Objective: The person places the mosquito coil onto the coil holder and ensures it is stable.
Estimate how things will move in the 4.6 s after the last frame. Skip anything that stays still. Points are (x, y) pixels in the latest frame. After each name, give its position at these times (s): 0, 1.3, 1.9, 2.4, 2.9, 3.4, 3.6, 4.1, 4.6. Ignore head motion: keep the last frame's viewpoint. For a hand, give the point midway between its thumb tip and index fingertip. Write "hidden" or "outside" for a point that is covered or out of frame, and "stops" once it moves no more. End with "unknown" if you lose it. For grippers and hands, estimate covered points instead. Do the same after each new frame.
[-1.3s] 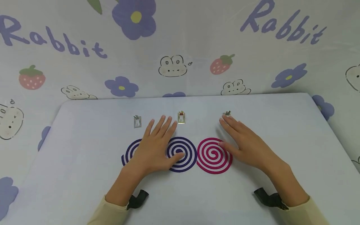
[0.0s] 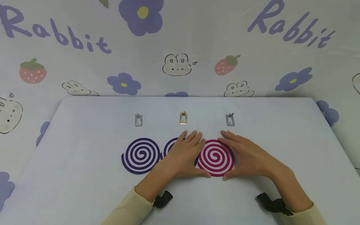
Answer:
pink mosquito coil: (216, 157) (217, 157) (221, 144) (220, 132) (227, 122) (232, 116) (233, 112) stops
left hand: (208, 153) (209, 153) (213, 142) (213, 131) (221, 122) (223, 111) (222, 106) (226, 103) (225, 105)
right hand: (218, 154) (219, 154) (224, 143) (225, 132) (232, 114) (235, 106) (237, 102) stops

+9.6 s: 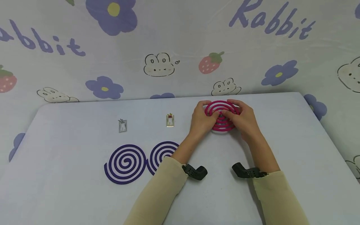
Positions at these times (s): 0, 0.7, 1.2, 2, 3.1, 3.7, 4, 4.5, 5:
left hand: (214, 107) (214, 107) (214, 107) (210, 107) (191, 117) (174, 130) (170, 137) (167, 151) (166, 155)
right hand: (224, 106) (224, 106) (225, 106) (229, 102) (215, 103) (197, 116) (187, 129) (177, 146) (176, 152)

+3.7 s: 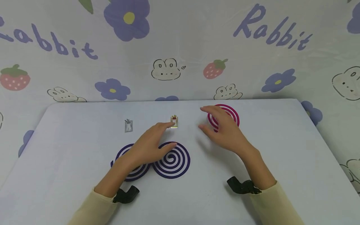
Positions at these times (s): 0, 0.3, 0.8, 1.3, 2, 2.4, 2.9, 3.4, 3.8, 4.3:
purple mosquito coil: (172, 160) (172, 160) (172, 160) (172, 160) (172, 160) (171, 159) (171, 159) (172, 157) (172, 155) (172, 151)
left hand: (179, 132) (174, 138) (171, 151) (171, 155) unknown
right hand: (201, 118) (191, 131) (181, 147) (179, 152) (179, 155) (179, 155) (179, 154) (179, 153) (179, 151) (179, 148)

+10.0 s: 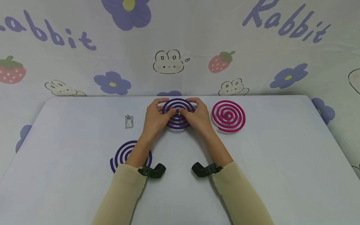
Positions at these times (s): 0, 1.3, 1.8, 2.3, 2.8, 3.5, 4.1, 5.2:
left hand: (176, 106) (176, 106) (176, 106) (176, 107) (176, 106) (175, 105) (172, 98) (142, 132)
right hand: (186, 105) (185, 106) (185, 106) (186, 106) (186, 105) (188, 102) (187, 98) (161, 114)

